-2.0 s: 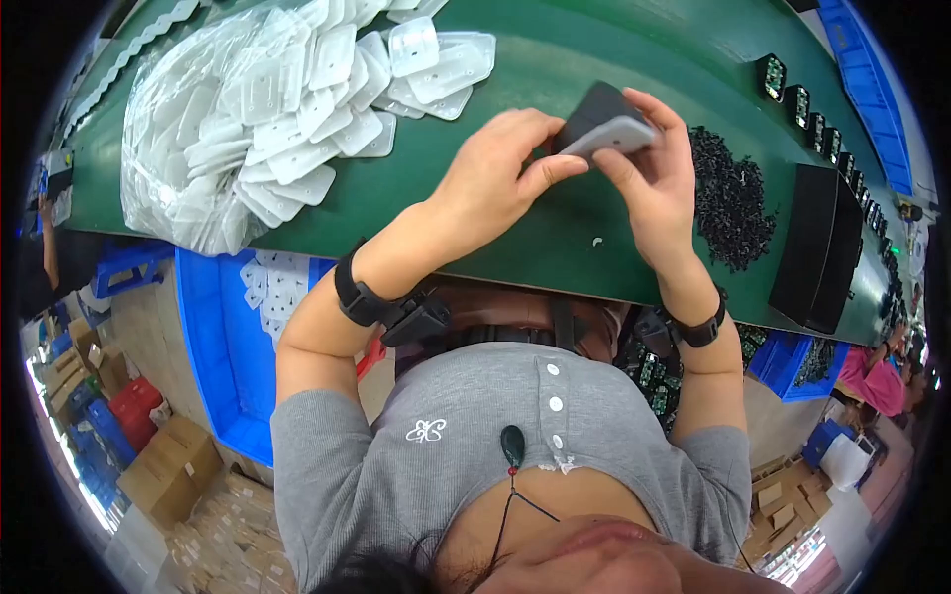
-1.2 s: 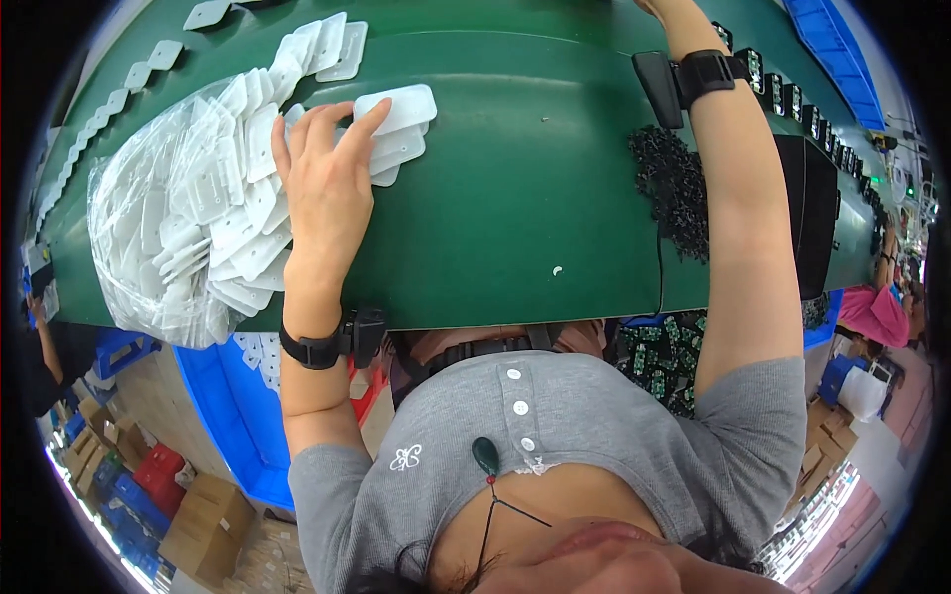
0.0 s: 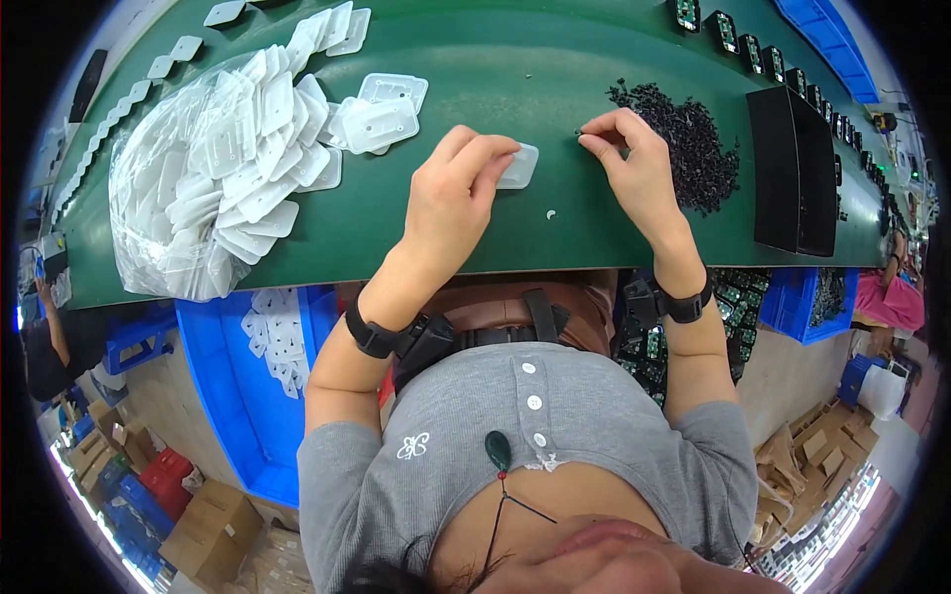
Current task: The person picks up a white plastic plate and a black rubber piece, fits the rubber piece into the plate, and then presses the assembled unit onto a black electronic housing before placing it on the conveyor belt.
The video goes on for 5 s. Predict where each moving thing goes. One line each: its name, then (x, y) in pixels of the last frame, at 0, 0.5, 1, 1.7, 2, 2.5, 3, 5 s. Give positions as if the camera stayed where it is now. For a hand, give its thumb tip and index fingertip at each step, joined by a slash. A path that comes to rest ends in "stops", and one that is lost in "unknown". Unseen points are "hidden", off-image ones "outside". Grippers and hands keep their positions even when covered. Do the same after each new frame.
white plastic plate: (508, 165) (533, 167) (534, 155) (533, 167) (477, 157) (476, 151) (504, 155) hidden
black electronic housing: hidden hidden hidden hidden hidden (601, 34) (573, 172) hidden
small black rubber piece: (580, 134) (541, 165) (525, 163) (518, 173) (466, 152) (467, 145) (512, 155) hidden
left hand: (503, 159)/(510, 147) (524, 167)/(538, 147) (518, 172)/(513, 161) (503, 167)/(509, 161) (440, 128)/(452, 127) (502, 181)/(459, 122) (464, 166)/(492, 121) (380, 141)/(364, 114)
right hand: (587, 134)/(590, 127) (549, 169)/(556, 170) (537, 168)/(547, 173) (521, 183)/(541, 161) (605, 41)/(615, 15) (595, 47)/(598, 14) (589, 202)/(585, 157) outside

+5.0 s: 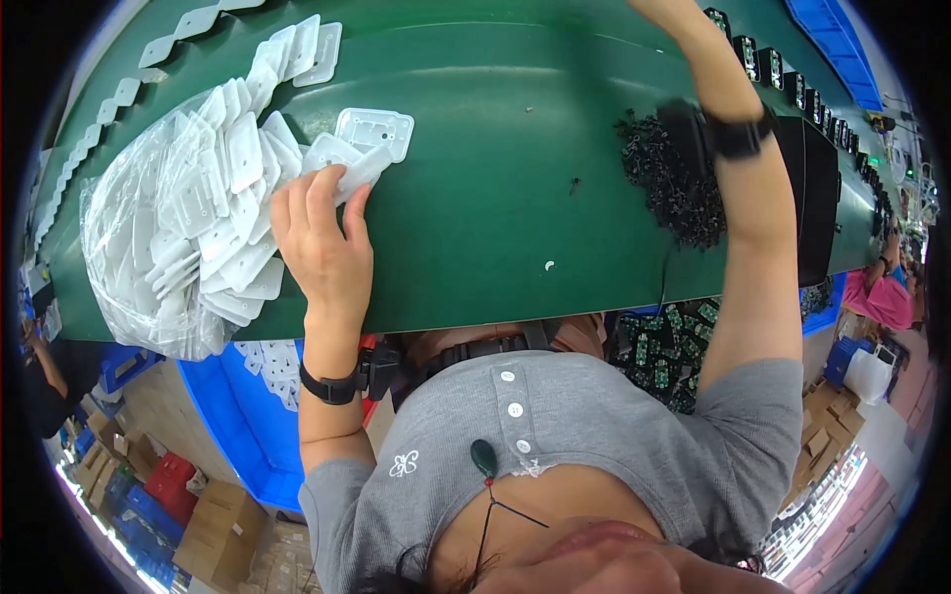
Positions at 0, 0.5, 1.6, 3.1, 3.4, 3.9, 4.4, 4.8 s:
white plastic plate: (358, 172) (467, 223) (523, 229) (464, 209) (456, 205) (485, 223) (531, 142) (568, 81)
black electronic housing: hidden hidden hidden hidden (609, 42) (568, 214) (480, 223) (498, 200)
small black rubber piece: (575, 184) hidden (521, 230) hidden (451, 194) (493, 220) hidden hidden
left hand: (355, 189)/(334, 167) (450, 223)/(463, 195) (506, 235)/(508, 219) (468, 189)/(447, 153) (480, 227)/(443, 160) (465, 234)/(493, 191) (424, 239)/(464, 201) (470, 231)/(467, 184)
right hand: outside (571, 203)/(564, 190) (538, 233)/(548, 225) (668, 3)/outside (607, 63)/(616, 17) (582, 238)/(581, 199) (505, 235)/(481, 205) (510, 219)/(503, 158)

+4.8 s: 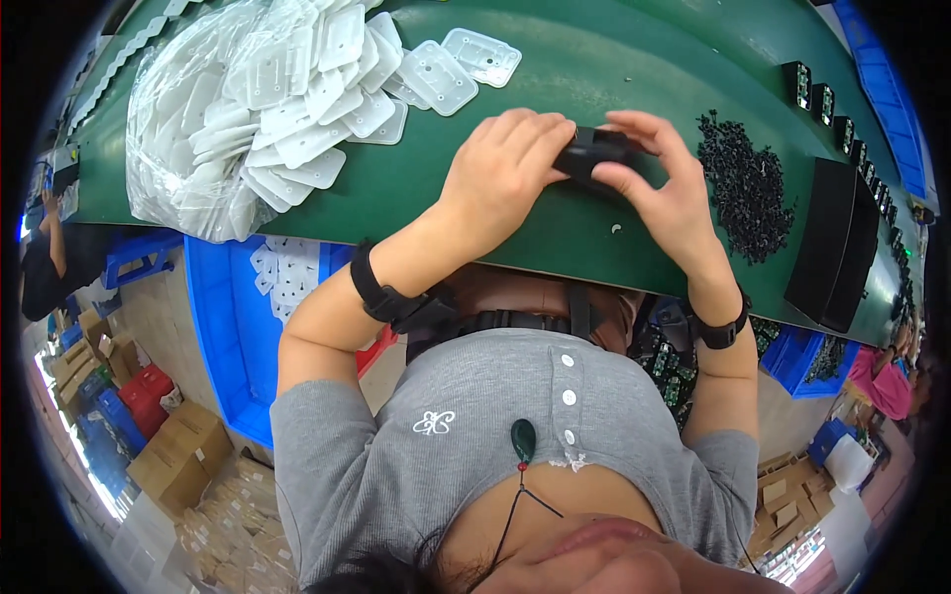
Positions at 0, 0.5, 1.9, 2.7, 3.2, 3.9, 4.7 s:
white plastic plate: (680, 70) (723, 33) hidden hidden hidden hidden outside
white plastic plate: (438, 77) (438, 77) (585, 162) (599, 170) (607, 161) (602, 180) (544, 161)
black electronic housing: (594, 154) (705, 22) hidden hidden hidden hidden hidden
small black rubber piece: hidden hidden (666, 132) (611, 165) (594, 172) (569, 162) (545, 153)
left hand: (557, 178)/(572, 128) (459, 74)/(420, 29) (566, 161)/(585, 144) (593, 172)/(601, 159) (587, 175)/(589, 169) (581, 177)/(591, 170) (561, 184)/(535, 105)
right hand: (600, 177)/(609, 118) (720, 32)/(729, 7) (678, 137)/(674, 129) (618, 183)/(626, 177) (604, 182)/(612, 184) (594, 189)/(614, 177) (745, 49)/(760, 34)

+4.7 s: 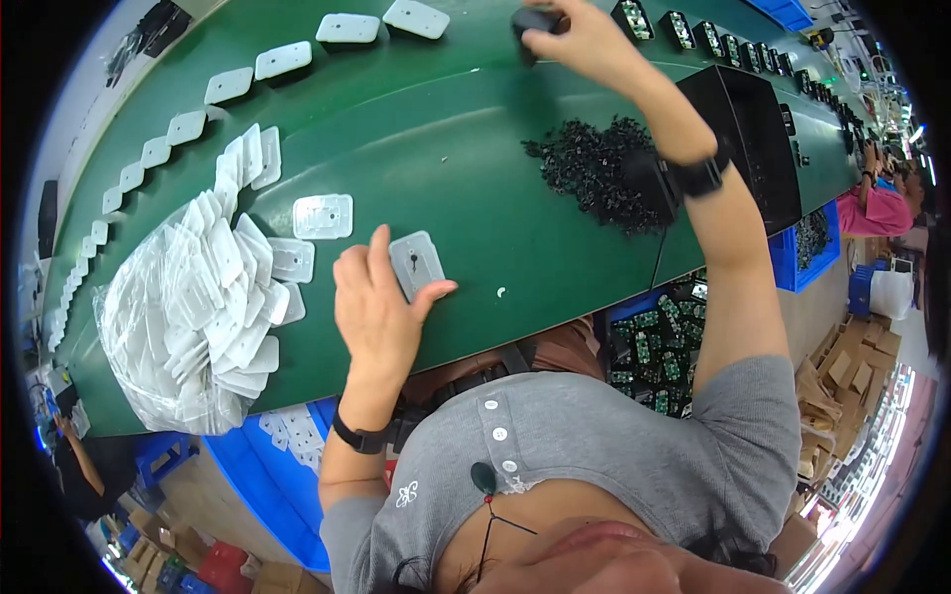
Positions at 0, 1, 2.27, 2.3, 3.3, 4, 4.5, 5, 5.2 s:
white plastic plate: (418, 266) hidden hidden hidden (437, 225) (466, 18) (438, 10) stops
white plastic plate: (322, 217) (322, 217) (322, 217) (322, 217) (322, 217) (350, 219) (319, 218) (322, 225) (355, 230)
black electronic housing: (538, 24) (436, 264) (434, 265) (435, 265) (419, 210) (466, 31) (435, 25) stops
small black rubber piece: (415, 260) hidden hidden hidden (453, 207) hidden hidden hidden hidden
left hand: (442, 275)/(385, 226) (398, 295)/(414, 254) (396, 288)/(417, 249) (398, 289)/(418, 250) (434, 239)/(434, 233) (337, 240)/(358, 190) (316, 230)/(323, 200) (317, 226)/(307, 229) (336, 222)/(337, 207)
right hand: (539, 42)/(546, 14) (467, 272)/(438, 249) (473, 256)/(432, 249) (474, 255)/(432, 249) (453, 222)/(461, 163) (458, 11)/(454, 3) (572, 127)/(592, 102) (565, 123)/(576, 123) (564, 122)/(570, 123)

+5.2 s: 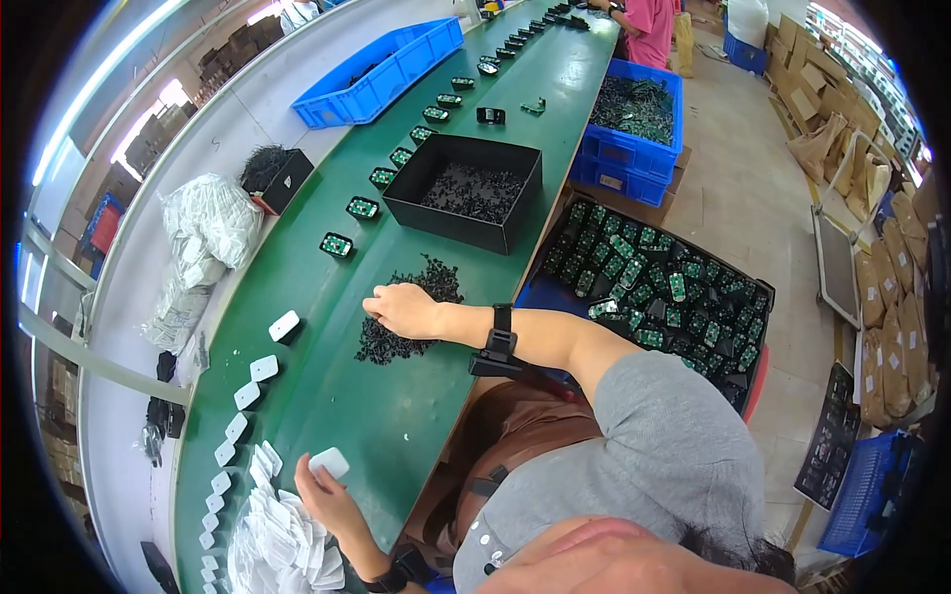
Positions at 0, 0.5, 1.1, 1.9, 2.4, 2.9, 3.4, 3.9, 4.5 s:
white plastic plate: (328, 463) (364, 432) (380, 436) (357, 436) (349, 440) (351, 447) (366, 433) (357, 441) (364, 450)
black electronic housing: (337, 245) (337, 245) (337, 245) (337, 245) (337, 245) (337, 245) (337, 245) (337, 245) (306, 319)
left hand: (318, 466)/(313, 459) (359, 438)/(354, 428) (379, 435)/(379, 430) (378, 440)/(375, 433) (374, 443)/(373, 439) (371, 446)/(374, 447) (380, 442)/(381, 443) (354, 454)/(357, 448) (404, 442)/(351, 435)
right hand: (379, 320)/(381, 318) (363, 388)/(369, 381) (381, 424)/(378, 420) (381, 429)/(382, 423) (375, 430)/(377, 426) (381, 434)/(378, 417) (389, 438)/(392, 424) (361, 427)/(349, 399) (310, 325)/(303, 308)

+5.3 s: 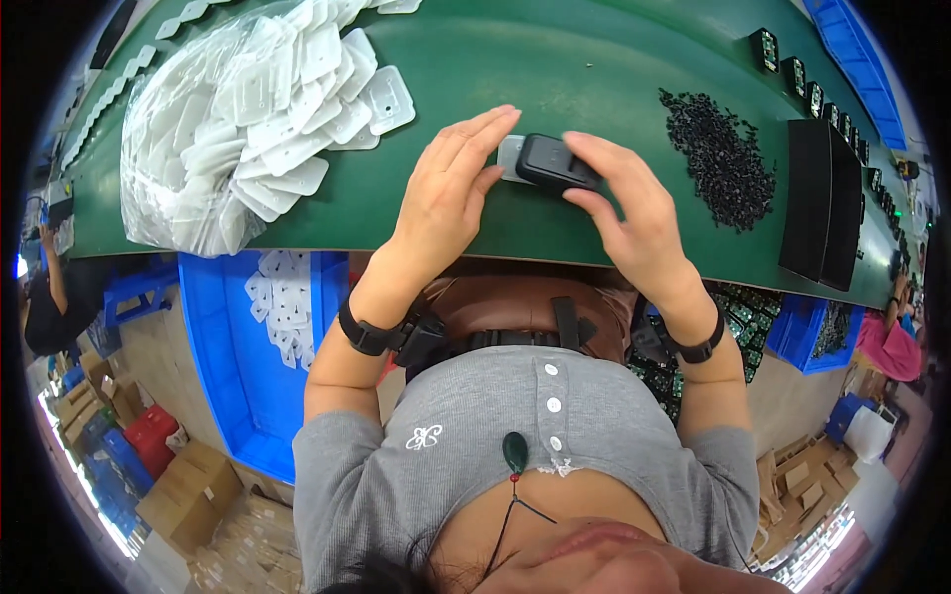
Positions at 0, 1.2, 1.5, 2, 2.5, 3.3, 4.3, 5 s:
white plastic plate: (519, 157) outside outside outside outside outside hidden hidden
white plastic plate: (386, 99) (392, 92) (438, 127) (425, 133) (467, 127) (550, 141) (591, 165) (580, 166)
black electronic housing: (559, 165) outside outside outside outside outside hidden hidden
small black rubber piece: hidden hidden hidden hidden hidden (617, 144) (591, 173) (568, 174)
left hand: (493, 170)/(516, 113) (436, 140)/(419, 88) (453, 172)/(451, 131) (438, 167)/(425, 108) (460, 148)/(440, 97) (513, 159)/(540, 95) (562, 168)/(569, 143) (556, 174)/(551, 175)
right hand: (583, 184)/(583, 128) (649, 41)/(662, 4) outside outside (670, 110)/(684, 107) (626, 151)/(619, 138) (599, 178)/(613, 173) (584, 180)/(601, 173)

